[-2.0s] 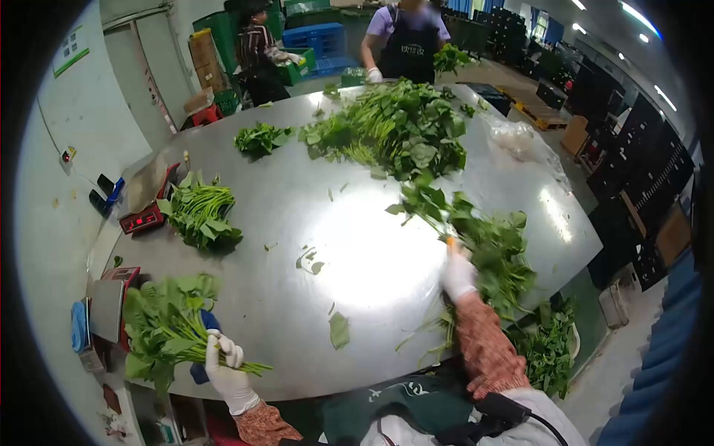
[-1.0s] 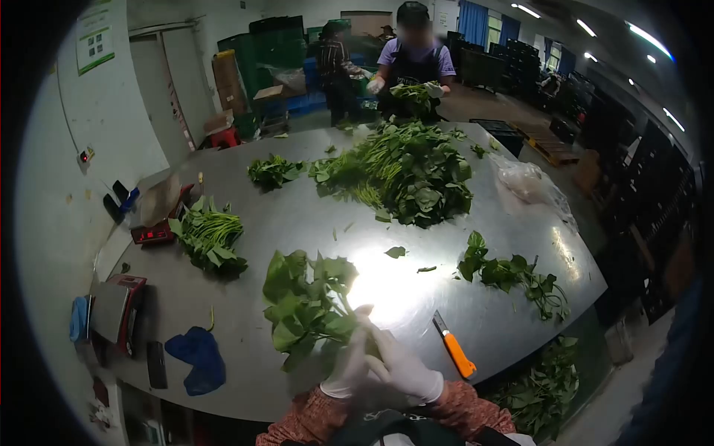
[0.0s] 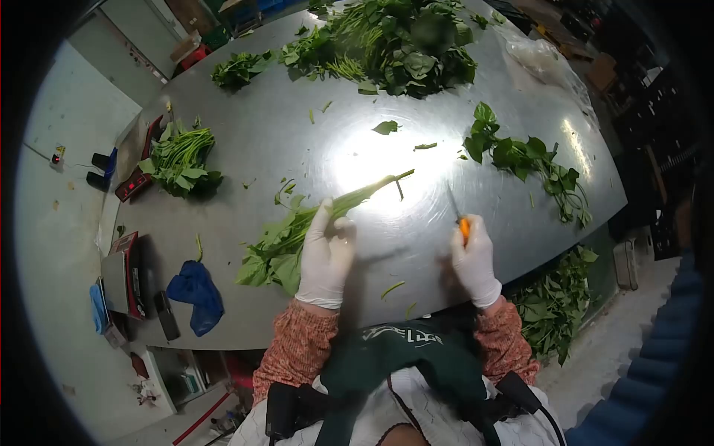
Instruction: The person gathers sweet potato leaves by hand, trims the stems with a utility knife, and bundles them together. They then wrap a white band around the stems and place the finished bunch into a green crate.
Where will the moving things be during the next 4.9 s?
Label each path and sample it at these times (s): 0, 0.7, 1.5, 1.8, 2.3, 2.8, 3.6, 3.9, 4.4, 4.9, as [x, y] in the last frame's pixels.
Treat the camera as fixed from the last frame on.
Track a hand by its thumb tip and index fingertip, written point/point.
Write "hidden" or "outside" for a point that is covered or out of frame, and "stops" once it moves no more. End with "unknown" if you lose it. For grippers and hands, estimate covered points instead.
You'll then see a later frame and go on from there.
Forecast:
orange utility knife: [462, 224] [455, 232] [446, 238] [448, 240] [449, 239] [449, 240] [476, 241] [526, 259] [381, 235] [335, 244]
bunch of sweet potato leaves: [301, 232] [272, 200] [180, 157] [176, 159] [178, 158] [179, 155] [201, 157] stops
left hand: [324, 203]/[330, 196] [317, 211]/[326, 206] [217, 148]/[207, 143] [192, 150]/[201, 148] [191, 153]/[202, 152] [200, 145]/[211, 142] [362, 296]/[342, 243] [463, 306]/[471, 266] [393, 264]/[388, 239] [345, 262]/[342, 248]
right hand: [453, 233]/[459, 222] [448, 236]/[451, 234] [443, 245]/[449, 239] [441, 243]/[449, 240] [443, 241]/[449, 239] [444, 244]/[451, 240] [463, 244]/[467, 246] [511, 255]/[501, 262] [415, 277]/[418, 251] [440, 248]/[448, 224]

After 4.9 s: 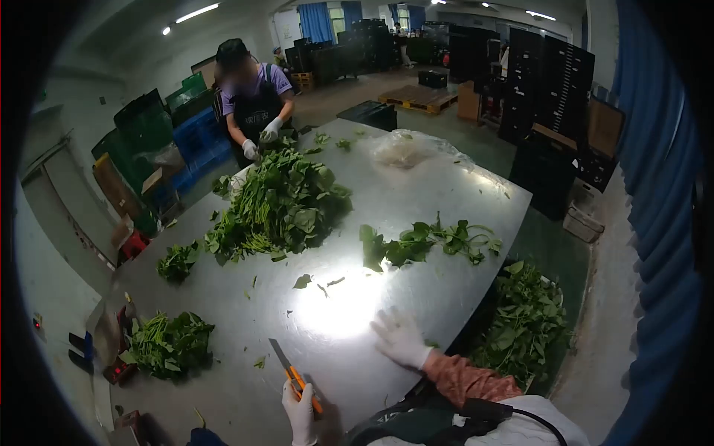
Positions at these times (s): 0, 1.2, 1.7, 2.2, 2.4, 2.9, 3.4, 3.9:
loose leaf and stem scraps: [422, 243] [430, 239] [530, 293] [525, 318] [525, 329] [531, 307] stops
right hand: [379, 348]/[377, 328] [370, 250]/[369, 238] [510, 299]/[519, 296] [510, 338]/[527, 324] [482, 357]/[500, 347] [483, 350]/[490, 339] [494, 345]/[503, 330] [496, 320]/[506, 309]

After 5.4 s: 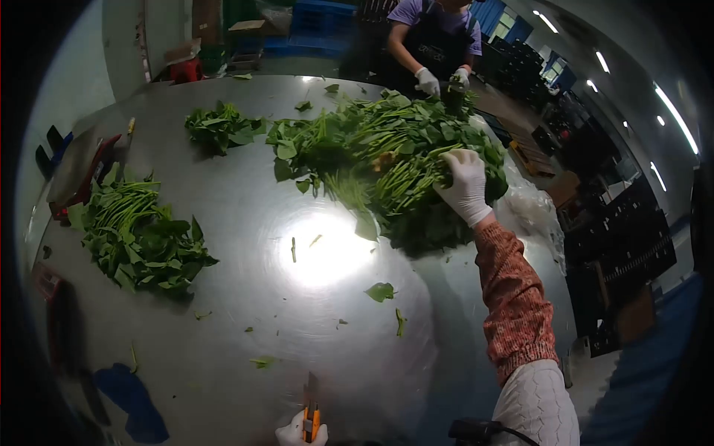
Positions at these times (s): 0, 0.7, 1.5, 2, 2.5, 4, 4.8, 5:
orange utility knife: [311, 416] [305, 410] [350, 442] hidden hidden outside stops
loose batch of sweet potato leaves: [437, 195] [490, 277] [468, 307] stops
bunch of sweet potato leaves: hidden hidden [451, 357] [456, 362] [473, 374] [420, 404] [415, 404] [427, 407]
left hand: [323, 426]/[312, 412] [320, 424]/[314, 411] outside/[350, 435] outside/[407, 434] [464, 420]/[464, 405] [442, 419]/[448, 403] [433, 420]/[442, 407] [431, 424]/[444, 409]
right hand: [440, 180]/[444, 158] [475, 355]/[492, 343] [478, 391]/[497, 359] [477, 394]/[488, 387] [480, 421]/[492, 409] [459, 416]/[466, 400] [437, 429]/[440, 414] [459, 419]/[455, 409]

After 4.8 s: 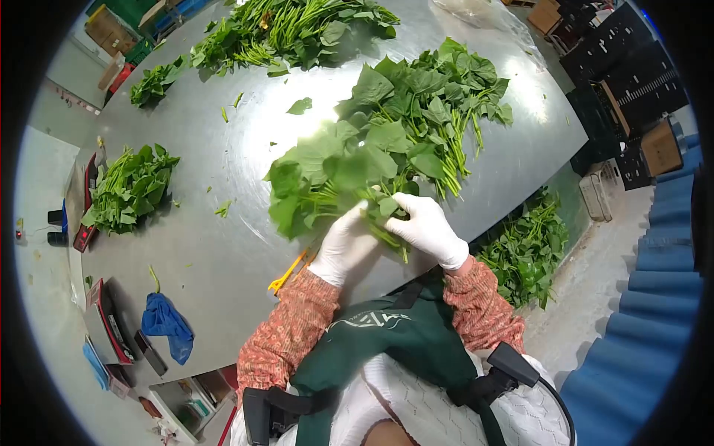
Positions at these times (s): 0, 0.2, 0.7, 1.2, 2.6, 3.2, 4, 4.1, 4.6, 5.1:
bunch of sweet potato leaves: [338, 187] [347, 186] [343, 187] [273, 173] [301, 197] [319, 208] stops
left hand: [361, 201]/[380, 189] [352, 203]/[374, 187] [376, 201]/[386, 198] [318, 178]/[328, 168] [363, 230]/[375, 205] [349, 242]/[380, 216] [360, 238]/[370, 225] [361, 238]/[369, 226] [357, 233]/[368, 225] [356, 222]/[360, 218]
right hand: [384, 219]/[388, 203] [403, 200]/[396, 189] [407, 208]/[399, 208] [500, 246]/[511, 220] [380, 231]/[377, 222] [385, 226]/[379, 210] [374, 241]/[377, 234] [376, 240]/[379, 233] [426, 225]/[431, 198] [446, 228]/[458, 191]

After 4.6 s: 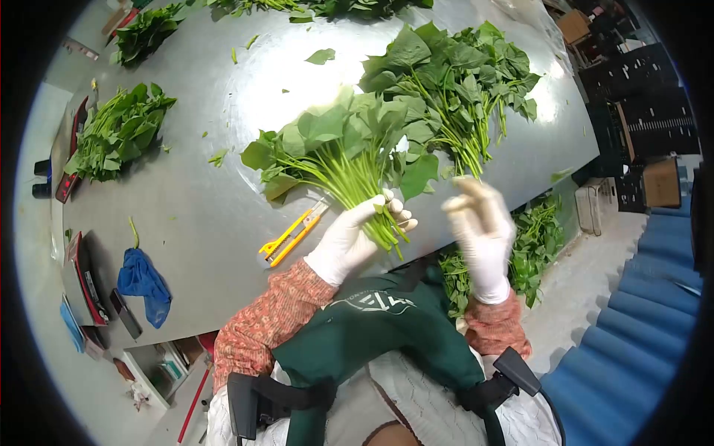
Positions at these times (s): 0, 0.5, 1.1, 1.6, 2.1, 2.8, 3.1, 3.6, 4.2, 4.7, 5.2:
bunch of sweet potato leaves: [335, 165] [339, 162] [215, 127] [287, 127] [280, 134] [303, 146] [300, 142] [289, 139] [292, 144] [283, 144] [326, 141]
sweet potato sprig: hidden hidden [437, 115] [448, 119] [399, 138] [375, 125] [372, 133] [357, 112] hidden hidden hidden
sweet potato sprig: hidden hidden hidden hidden hidden hidden hidden [429, 138] [385, 133] [408, 111] [377, 137]
left hand: [375, 202]/[388, 195] [376, 189]/[383, 185] [326, 158]/[333, 154] [336, 162]/[341, 170] [321, 165]/[333, 173] [361, 180]/[361, 190] [371, 191]/[367, 191] [372, 189]/[368, 192] [365, 182]/[371, 181] [379, 195]/[374, 190] [379, 197]/[378, 202]
right hand: [461, 206]/[468, 177] [482, 213]/[494, 176] [465, 173]/[480, 160] [506, 166]/[497, 162] [483, 174]/[468, 183] [395, 223]/[393, 197] [386, 241]/[395, 206] [406, 218]/[402, 212] [393, 217]/[400, 210] [395, 214]/[403, 205] [403, 243]/[403, 230]

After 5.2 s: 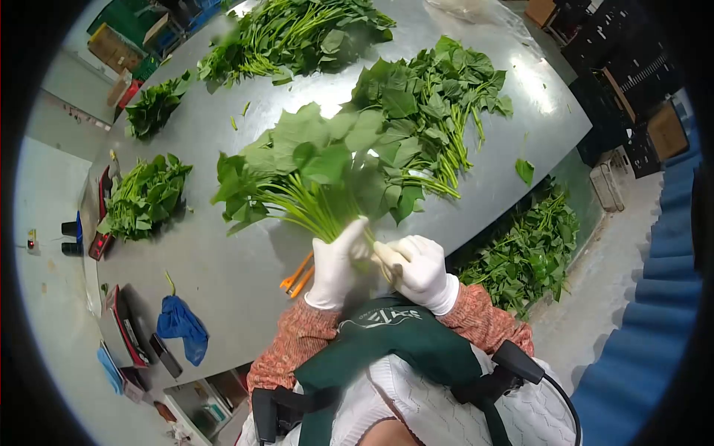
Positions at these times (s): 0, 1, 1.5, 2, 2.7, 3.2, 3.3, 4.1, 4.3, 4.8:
bunch of sweet potato leaves: [307, 184] [289, 192] [268, 187] [271, 188] [252, 179] [294, 186] [296, 186] [272, 189] [286, 188] [281, 188]
sweet potato sprig: [346, 173] [310, 175] hidden hidden hidden hidden hidden hidden hidden hidden
small handful of leafy stems: hidden hidden hidden hidden [456, 122] [458, 84] [460, 83] [454, 94] [436, 105] [504, 85]
left hand: [359, 220]/[360, 225] [332, 207]/[339, 202] [320, 204]/[325, 197] [320, 205]/[322, 208] [297, 200]/[304, 195] [319, 206]/[334, 197] [325, 207]/[337, 201] [321, 211]/[323, 213] [332, 211]/[334, 212] [328, 211]/[329, 215]
right hand: [385, 254]/[381, 243] [407, 224]/[402, 200] [425, 201]/[428, 194] [427, 197]/[434, 196] [489, 177]/[471, 174] [479, 128]/[473, 137] [490, 129]/[477, 139] [483, 145]/[482, 144] [472, 153]/[475, 143] [487, 146]/[475, 149]

